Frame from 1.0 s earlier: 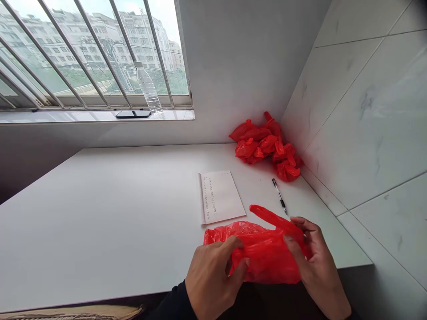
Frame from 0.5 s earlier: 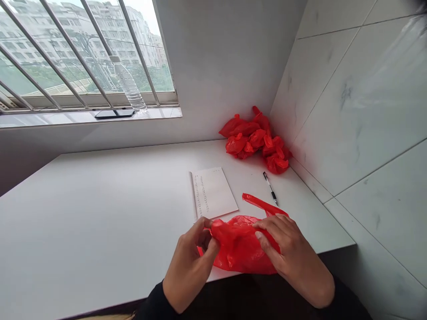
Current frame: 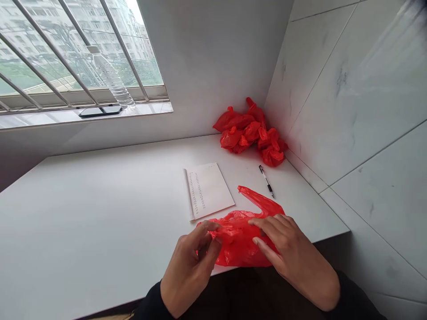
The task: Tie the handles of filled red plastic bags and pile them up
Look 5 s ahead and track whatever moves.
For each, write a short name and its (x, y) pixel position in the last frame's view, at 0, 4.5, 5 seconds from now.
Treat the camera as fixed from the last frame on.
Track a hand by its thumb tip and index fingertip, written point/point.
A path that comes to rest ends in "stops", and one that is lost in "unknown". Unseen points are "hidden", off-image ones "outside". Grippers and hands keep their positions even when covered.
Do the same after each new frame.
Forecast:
red plastic bag: (239, 236) (247, 268) (239, 277)
left hand: (220, 239)/(223, 239) (200, 223)/(218, 239) unknown
right hand: (260, 238)/(250, 229) (306, 243)/(286, 245) (233, 246)/(226, 238)

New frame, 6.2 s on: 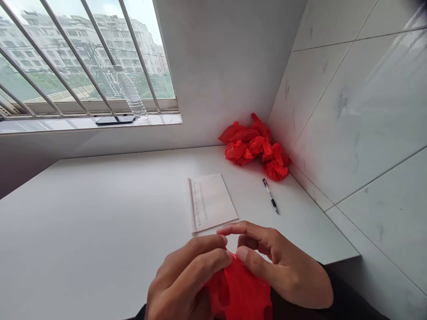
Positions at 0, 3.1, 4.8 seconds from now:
red plastic bag: (237, 152) (237, 152) (229, 147)
left hand: (210, 266)/(232, 268) (151, 186)/(154, 181) unknown
right hand: (237, 251)/(220, 236) (243, 217)/(240, 222) (227, 151)/(231, 145)

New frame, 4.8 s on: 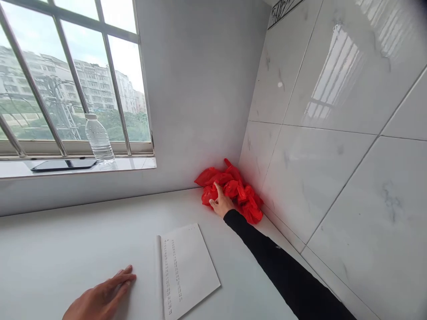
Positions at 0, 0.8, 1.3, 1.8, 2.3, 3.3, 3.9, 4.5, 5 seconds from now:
red plastic bag: (211, 195) (216, 201) (218, 202) (220, 259) outside outside outside outside outside
right hand: (210, 199)/(213, 192) (216, 212)/(217, 202) (225, 196)/(224, 186) unknown

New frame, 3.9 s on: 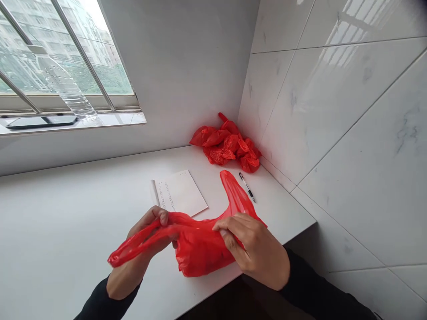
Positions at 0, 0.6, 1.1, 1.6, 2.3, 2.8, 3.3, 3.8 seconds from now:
red plastic bag: (204, 242) (205, 249) (201, 247) (201, 248) (200, 249) (203, 254) (199, 253) (204, 252)
left hand: (172, 227)/(165, 231) (185, 248)/(187, 231) (185, 220)/(182, 233) (177, 218)/(174, 238) (182, 230)/(183, 235) (187, 231)/(191, 237) (184, 229)/(187, 235) (186, 230)/(190, 235)
right hand: (227, 233)/(215, 235) (210, 250)/(208, 228) (216, 236)/(218, 236) (223, 223)/(219, 226) (225, 240)/(225, 244) (233, 264)/(221, 256) (216, 267)/(200, 256) (220, 241)/(216, 239)

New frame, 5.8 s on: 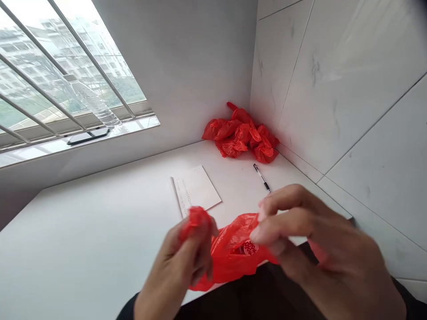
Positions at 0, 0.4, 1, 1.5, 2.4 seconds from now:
red plastic bag: (230, 251) (242, 251) (231, 251) (233, 258) (233, 252)
right hand: (269, 233)/(257, 239) (232, 268)/(214, 247) (241, 257)/(240, 259) (231, 227)/(215, 220) (235, 224)/(230, 224)

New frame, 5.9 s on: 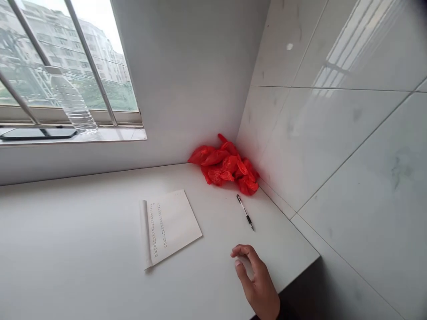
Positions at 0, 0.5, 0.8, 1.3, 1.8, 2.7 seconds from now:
red plastic bag: (248, 180) (247, 179) (257, 190) (205, 276) (205, 287) (214, 290)
right hand: (239, 258)/(234, 254) (249, 179)/(252, 179) (263, 185)/(263, 186) (234, 279)/(224, 267) (229, 263)/(231, 270) (236, 273)/(231, 260)

